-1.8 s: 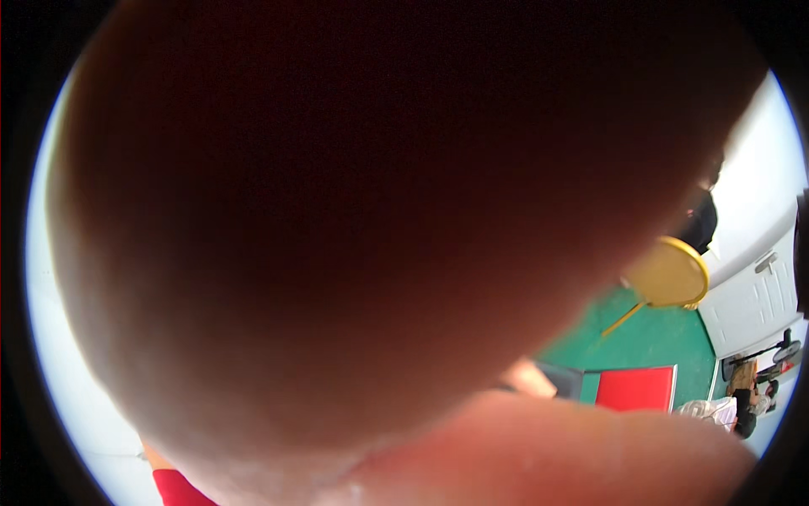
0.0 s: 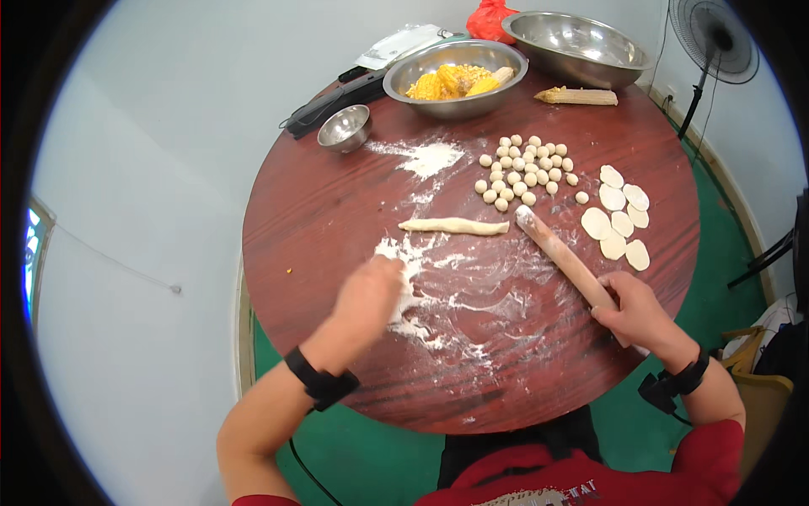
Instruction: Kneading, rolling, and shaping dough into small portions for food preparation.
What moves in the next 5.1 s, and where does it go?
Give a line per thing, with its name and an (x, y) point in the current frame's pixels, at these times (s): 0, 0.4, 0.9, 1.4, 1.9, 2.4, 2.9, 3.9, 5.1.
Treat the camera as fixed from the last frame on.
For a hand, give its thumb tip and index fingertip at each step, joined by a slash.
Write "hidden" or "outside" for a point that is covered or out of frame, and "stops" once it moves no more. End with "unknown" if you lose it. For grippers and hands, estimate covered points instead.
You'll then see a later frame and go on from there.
wooden rolling pin: (579, 276) (597, 262) (603, 276) (614, 289) (614, 298) (602, 306) (509, 311) (507, 299) (527, 351)
round dough wrapper: hidden (472, 312) (490, 317) (489, 317) (488, 317) (488, 318) (488, 318) (481, 305) (505, 330)
left hand: (393, 285)/(398, 271) (465, 313)/(467, 299) (500, 328)/(492, 269) (532, 331)/(520, 269) (523, 310)/(507, 256) (427, 267)/(432, 232) (476, 298)/(480, 249) (496, 322)/(474, 254) (471, 315)/(485, 296)
right hand: (598, 310)/(599, 289) (624, 305)/(621, 286) (634, 330)/(630, 303) (645, 343)/(641, 317) (646, 346)/(641, 319) (637, 351)/(631, 327) (560, 322)/(551, 304) (533, 325)/(524, 265) (584, 340)/(566, 329)

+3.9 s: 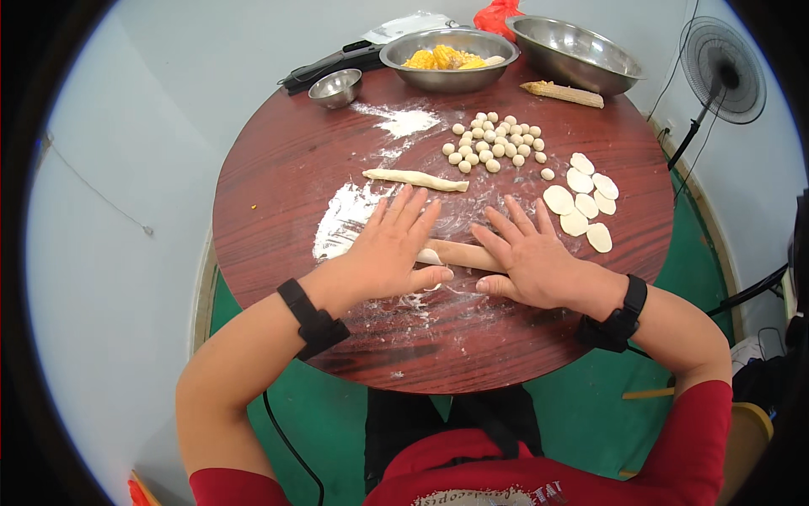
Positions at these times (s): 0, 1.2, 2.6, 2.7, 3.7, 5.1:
wooden rolling pin: (458, 254) (468, 302) (528, 245) (523, 243) (472, 254) (470, 265)
round dough wrapper: (430, 257) (452, 288) (452, 261) (450, 261) (446, 267) (443, 267)
left hand: (443, 276)/(430, 204) (419, 264)/(436, 248) (429, 324)/(447, 270) (434, 327)/(450, 272) (453, 297)/(444, 217) (445, 321)/(438, 228)
right hand: (480, 285)/(480, 224) (532, 304)/(513, 284) (582, 282)/(578, 252) (578, 280)/(574, 250) (500, 275)/(503, 226) (482, 307)/(490, 241)

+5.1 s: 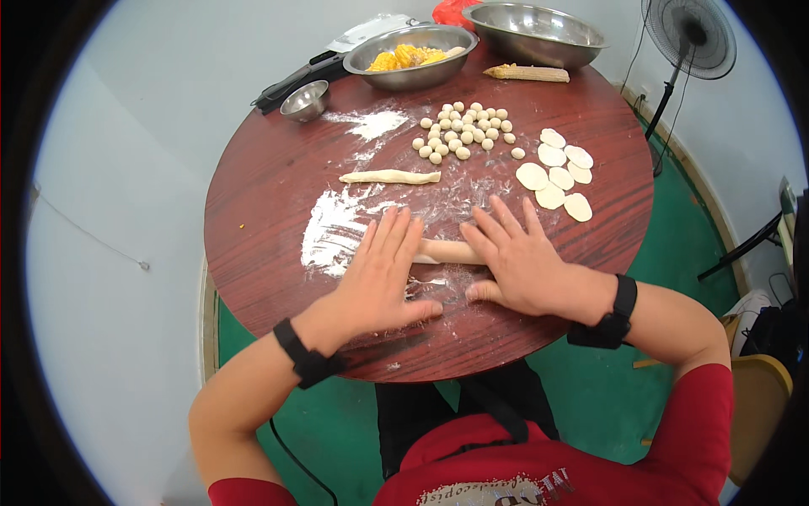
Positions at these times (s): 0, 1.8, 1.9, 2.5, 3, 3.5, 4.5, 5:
wooden rolling pin: (451, 252) hidden hidden hidden hidden hidden hidden (467, 269)
round dough wrapper: (426, 258) hidden hidden hidden hidden hidden hidden (394, 285)
left hand: (435, 310)/(414, 221) (380, 246)/(380, 227) (356, 217)/(363, 210) (411, 192)/(423, 189) (434, 200)/(449, 196) (446, 205)/(465, 201) (554, 273)/(580, 265) (381, 278)/(393, 255)
right hand: (469, 292)/(468, 227) (446, 255)/(460, 233) (441, 254)/(454, 232) (440, 243)/(451, 226) (473, 259)/(485, 244) (512, 263)/(525, 246) (584, 267)/(601, 248) (509, 268)/(508, 252)

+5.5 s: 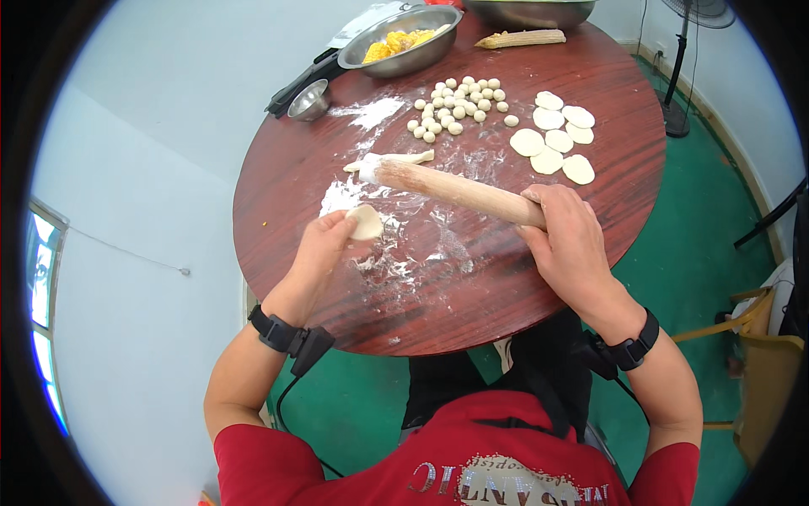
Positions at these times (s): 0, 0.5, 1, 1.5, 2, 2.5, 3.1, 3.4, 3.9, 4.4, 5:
wooden rolling pin: (461, 192) (457, 182) (442, 191) (446, 193) (442, 196) (446, 187) (431, 203) (403, 229) (409, 210) (406, 212) (419, 225)
round dough wrapper: (364, 223) (396, 237) (399, 245) (403, 237) (405, 233) (392, 217) (389, 227) (388, 222) (397, 228) (398, 230) (393, 218)
left hand: (355, 217)/(367, 214) (383, 261)/(387, 236) (396, 267)/(392, 266) (398, 264)/(399, 259) (406, 252)/(402, 250) (362, 212)/(365, 213) (388, 289)/(387, 244) (371, 262)/(358, 213) (401, 246)/(370, 185) (405, 252)/(371, 188) (411, 286)/(378, 212)
right hand: (526, 229)/(530, 195) (525, 223)/(530, 189) (511, 230)/(515, 195) (513, 233)/(520, 202) (511, 235)/(515, 203) (512, 227)/(517, 193) (484, 218)/(484, 197) (458, 230)/(454, 210) (438, 217)/(429, 171) (431, 221)/(430, 166) (446, 264)/(430, 202)

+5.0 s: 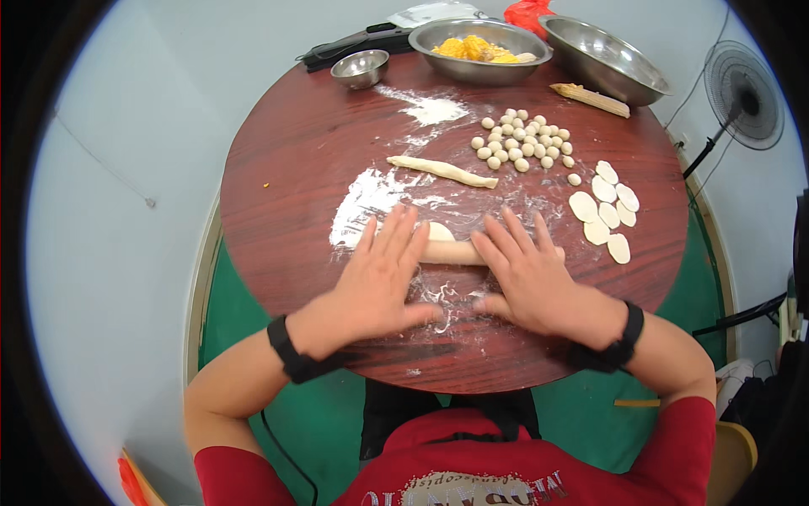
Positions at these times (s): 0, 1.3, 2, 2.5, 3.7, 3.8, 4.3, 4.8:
wooden rolling pin: (463, 253) (446, 291) (455, 296) (473, 287) (445, 268) (441, 262) (441, 262) (438, 240)
round dough wrapper: (436, 237) (425, 261) (461, 254) (629, 230) hidden hidden hidden hidden
left hand: (432, 314)/(423, 225) (406, 319)/(420, 286) (397, 317)/(415, 296) (398, 311)/(416, 284) (380, 280)/(392, 254) (375, 275)/(384, 251) (380, 274)/(392, 247) (382, 259)/(387, 246)
right hand: (477, 301)/(480, 233) (425, 248)/(423, 235) (455, 250)/(455, 241) (626, 220)/(618, 222) (561, 149)/(569, 149) (561, 149)/(569, 149) (550, 127)/(548, 125) (548, 124)/(549, 118)

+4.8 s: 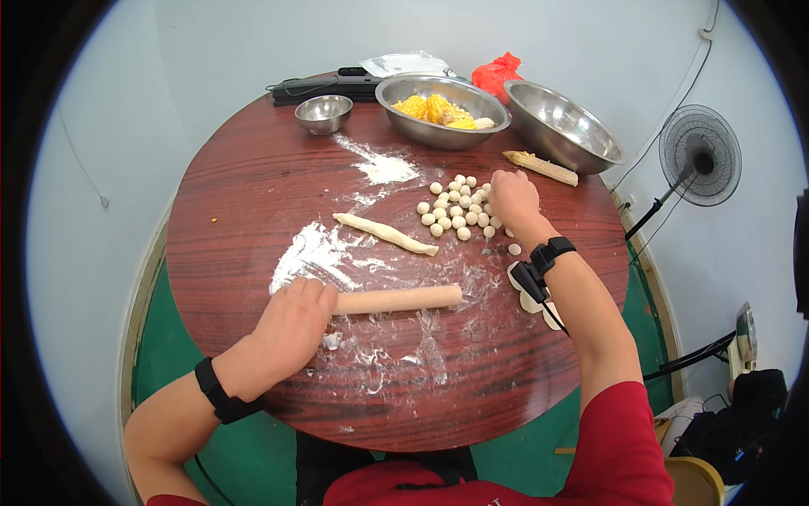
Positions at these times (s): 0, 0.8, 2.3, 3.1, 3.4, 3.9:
wooden rolling pin: (375, 301) (369, 284) stops
small dough lump: hidden (419, 325) (406, 368) (423, 373) (429, 397) (464, 318)
left hand: (320, 315)/(326, 303) (408, 333)/(409, 307) (397, 348)/(401, 349) (411, 370)/(408, 370) (403, 376)/(397, 368) (357, 339)/(358, 335)
right hand: (496, 191)/(498, 186) (412, 310)/(415, 314) (410, 368)/(416, 353) (416, 376)/(418, 370) (424, 390)/(423, 390) (470, 310)/(468, 308)

